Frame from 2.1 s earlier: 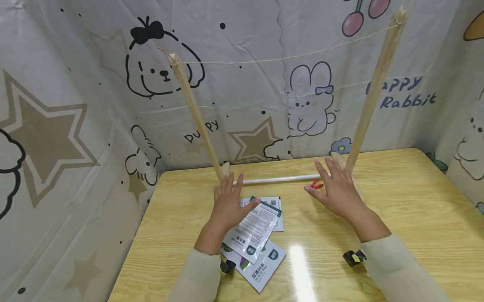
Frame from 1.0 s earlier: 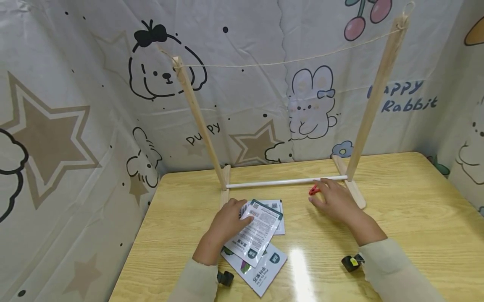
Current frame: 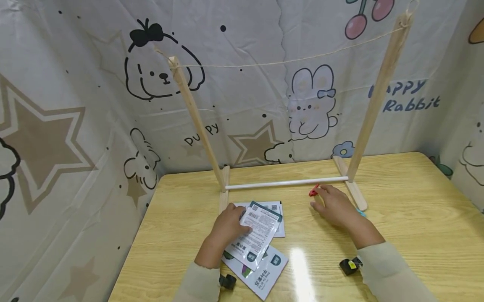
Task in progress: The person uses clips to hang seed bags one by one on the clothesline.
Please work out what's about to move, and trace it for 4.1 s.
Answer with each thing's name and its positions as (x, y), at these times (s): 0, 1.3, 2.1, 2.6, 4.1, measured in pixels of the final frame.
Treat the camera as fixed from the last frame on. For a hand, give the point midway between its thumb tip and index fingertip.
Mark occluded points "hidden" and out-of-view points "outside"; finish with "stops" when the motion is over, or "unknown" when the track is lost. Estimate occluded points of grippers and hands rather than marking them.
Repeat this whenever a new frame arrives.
lavender seed packet: (255, 234) (259, 233) (266, 215) (264, 202) (245, 184)
left hand: (248, 217) (246, 220) (247, 216) (246, 206) (231, 189)

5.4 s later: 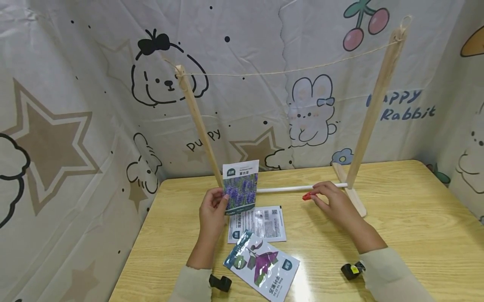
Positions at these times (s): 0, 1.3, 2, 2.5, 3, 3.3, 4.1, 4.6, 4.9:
lavender seed packet: (240, 187) (238, 185) (237, 181) (235, 178) (234, 175) (233, 173) (233, 167) stops
red clothespin: (308, 196) (305, 195) (306, 192) (308, 189) (310, 185) (311, 182) (311, 176) (311, 173) (312, 171)
left hand: (226, 191) (224, 190) (222, 186) (220, 183) (219, 182) (219, 180) (218, 175) stops
right hand: (309, 195) (305, 194) (307, 190) (308, 187) (311, 184) (311, 182) (311, 176) (311, 173) (312, 171)

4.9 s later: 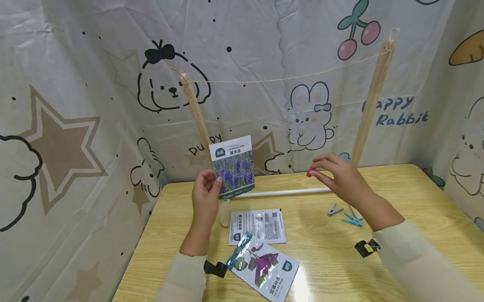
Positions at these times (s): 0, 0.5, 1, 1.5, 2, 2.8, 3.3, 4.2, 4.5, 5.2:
lavender seed packet: (232, 167) (231, 164) (230, 162) (229, 161) (229, 159) (228, 157) (228, 155) (227, 153) (227, 153) (224, 149)
red clothespin: (310, 173) (311, 169) (311, 165) (310, 161) (309, 155) (306, 147) (303, 141) (300, 127) (297, 124) (290, 118)
left hand: (218, 174) (218, 172) (216, 170) (215, 169) (215, 167) (214, 165) (214, 163) (213, 162) (213, 161) (209, 157)
right hand: (310, 173) (312, 170) (311, 166) (310, 162) (309, 155) (306, 146) (304, 141) (301, 127) (298, 123) (290, 120)

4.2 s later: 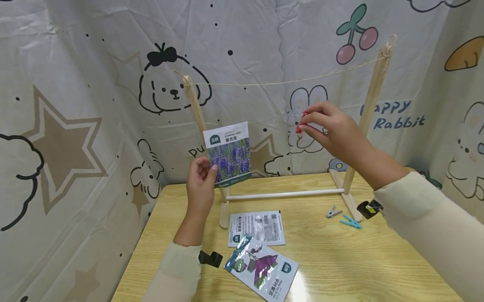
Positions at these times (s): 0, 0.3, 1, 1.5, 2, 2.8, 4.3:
lavender seed packet: (228, 154) (227, 154) (225, 150) (225, 147) (225, 145) (223, 139) (223, 127)
red clothespin: (299, 129) (297, 126) (290, 120) (284, 111) (273, 103) (255, 90) (233, 73)
left hand: (214, 163) (213, 162) (210, 159) (210, 156) (210, 153) (207, 147) (206, 135)
right hand: (301, 129) (298, 126) (290, 122) (285, 111) (275, 101) (256, 89) (233, 68)

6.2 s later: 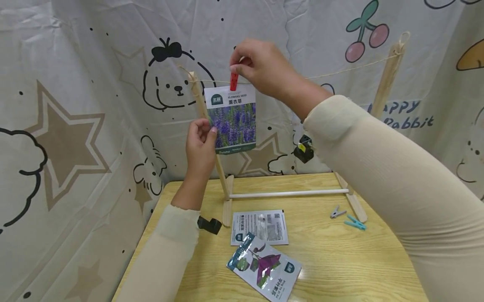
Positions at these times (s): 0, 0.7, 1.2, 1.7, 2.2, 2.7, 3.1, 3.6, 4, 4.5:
red clothespin: (234, 79) (230, 82) stops
left hand: (213, 126) (212, 126) (212, 128) (211, 129) (209, 129) (210, 129) (211, 130) (215, 131) (216, 132) (219, 136)
right hand: (233, 71) (229, 74) (228, 80) (227, 84) (229, 79) (233, 78) (240, 81) (247, 86) (254, 87) (260, 92)

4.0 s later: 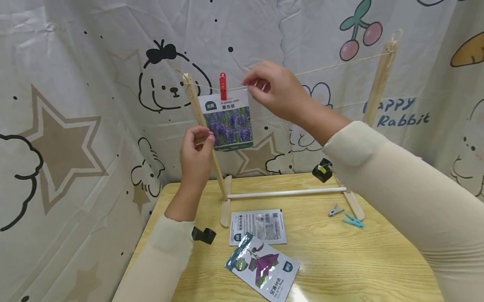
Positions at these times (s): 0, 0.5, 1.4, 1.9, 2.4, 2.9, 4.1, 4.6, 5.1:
left hand: (211, 133) (214, 137) (219, 143) (223, 146) (225, 148) (227, 150) (232, 156) (234, 160) (237, 163)
right hand: (248, 88) (254, 92) (266, 99) (273, 103) (279, 108) (283, 113) (292, 121) (293, 125) (296, 128)

